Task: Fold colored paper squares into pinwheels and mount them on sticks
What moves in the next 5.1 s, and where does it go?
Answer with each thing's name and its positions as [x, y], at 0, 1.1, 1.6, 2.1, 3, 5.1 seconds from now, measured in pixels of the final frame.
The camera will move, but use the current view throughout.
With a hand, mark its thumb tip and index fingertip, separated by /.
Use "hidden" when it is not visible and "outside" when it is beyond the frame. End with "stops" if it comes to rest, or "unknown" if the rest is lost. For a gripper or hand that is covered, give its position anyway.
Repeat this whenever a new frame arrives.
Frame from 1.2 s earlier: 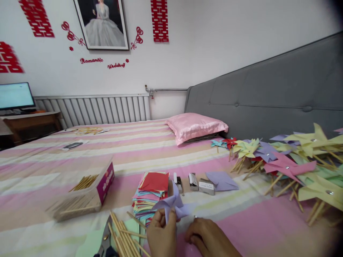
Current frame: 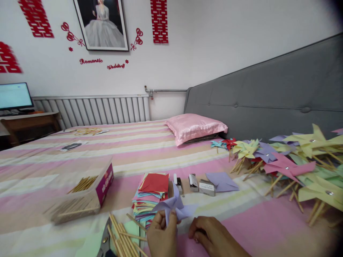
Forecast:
purple paper pinwheel: [173, 206] [180, 209] [189, 212] [189, 212] [189, 211] [197, 216]
left hand: [175, 208]/[175, 216] [181, 211]/[180, 219] [194, 215]/[191, 223] unknown

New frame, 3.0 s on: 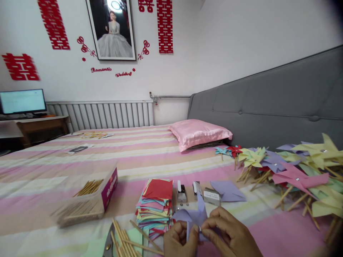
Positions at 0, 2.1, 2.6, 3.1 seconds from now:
purple paper pinwheel: [195, 220] [203, 226] stops
right hand: [203, 226]/[202, 234] [202, 228]/[201, 230] [204, 229]/[202, 234] [203, 234]/[198, 231]

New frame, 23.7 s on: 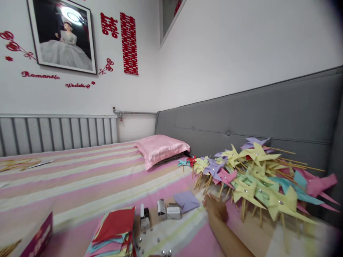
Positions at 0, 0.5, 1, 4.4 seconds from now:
purple paper square with slits: [186, 201] [186, 201] [186, 201] outside
right hand: [210, 191]/[208, 193] [167, 197]/[168, 197] [161, 231]/[158, 234] [165, 248]/[163, 248]

